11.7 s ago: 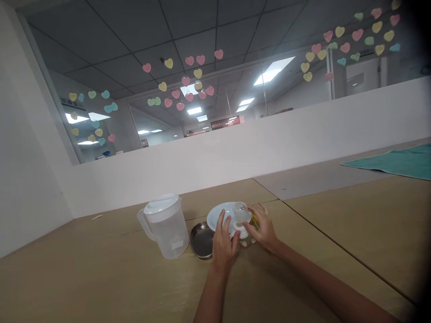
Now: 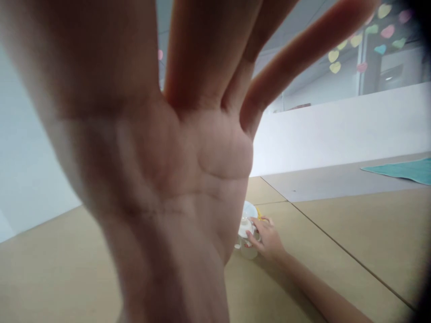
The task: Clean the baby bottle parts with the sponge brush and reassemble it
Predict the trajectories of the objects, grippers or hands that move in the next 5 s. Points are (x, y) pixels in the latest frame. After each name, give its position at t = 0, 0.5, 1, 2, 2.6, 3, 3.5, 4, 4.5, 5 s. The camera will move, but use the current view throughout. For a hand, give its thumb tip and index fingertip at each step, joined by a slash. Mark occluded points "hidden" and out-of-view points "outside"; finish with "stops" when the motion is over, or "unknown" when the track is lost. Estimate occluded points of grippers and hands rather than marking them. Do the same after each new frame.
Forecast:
clear bottle cap: hidden hidden hidden (244, 220) (244, 220) (246, 219) (245, 221) (249, 221) (254, 207) (248, 216)
right hand: (249, 231)/(247, 220) (248, 231)/(248, 221) (248, 230)/(246, 220) (246, 229)/(245, 221) (247, 229)/(246, 222) (243, 224)/(245, 211) (240, 213)/(246, 223) (251, 207)/(249, 216) (254, 203)/(255, 202) (245, 215)/(245, 214)

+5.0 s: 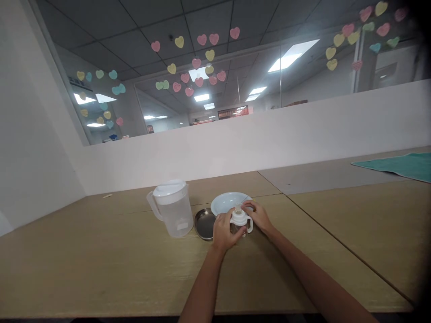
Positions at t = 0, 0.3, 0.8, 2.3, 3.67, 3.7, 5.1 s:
clear bottle cap: (245, 207) hidden hidden hidden (226, 208) stops
white collar with nipple: (238, 214) (238, 216) (239, 215) (240, 207) (253, 199) (252, 199) (248, 199)
right hand: (243, 206)/(242, 205) (243, 208)/(241, 205) (244, 205)/(242, 210) (237, 212)/(236, 201) (247, 202)/(252, 195) (247, 203)/(251, 195) (245, 202)/(251, 205)

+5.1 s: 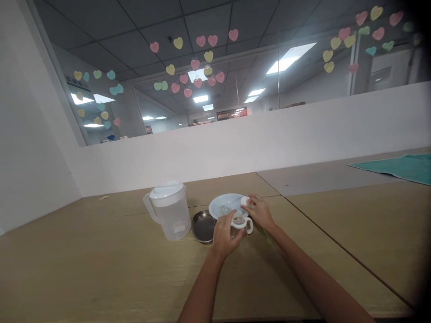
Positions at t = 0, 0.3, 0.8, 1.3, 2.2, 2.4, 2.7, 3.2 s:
translucent plastic pitcher: (171, 211) (171, 211) (171, 211) (171, 211) (176, 204) (194, 197) (201, 200) (203, 198)
white collar with nipple: (246, 202) (246, 202) (237, 212) stops
left hand: (243, 229)/(237, 211) (243, 229)/(237, 211) (244, 229)/(236, 211) (245, 231)/(235, 209) (190, 211)/(163, 210) (199, 211)/(181, 202) (203, 214)/(203, 202) (204, 213)/(188, 205)
right hand: (243, 204)/(250, 207) (246, 205)/(243, 200) (249, 206)/(240, 196) (243, 208)/(242, 206) (242, 211)/(240, 218) stops

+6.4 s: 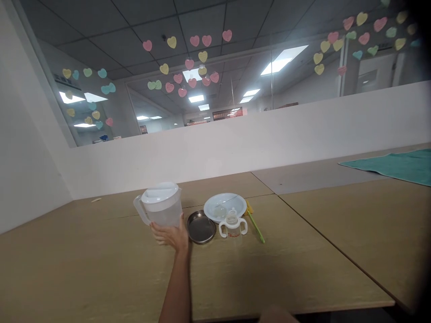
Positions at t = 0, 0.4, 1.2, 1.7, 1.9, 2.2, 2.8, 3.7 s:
clear bottle cap: (220, 212) (220, 212) (220, 212) (219, 212) (208, 208) stops
yellow sponge brush with green handle: (254, 220) (254, 219) (254, 218) (253, 214) (254, 211) (258, 207) (236, 197) (230, 207)

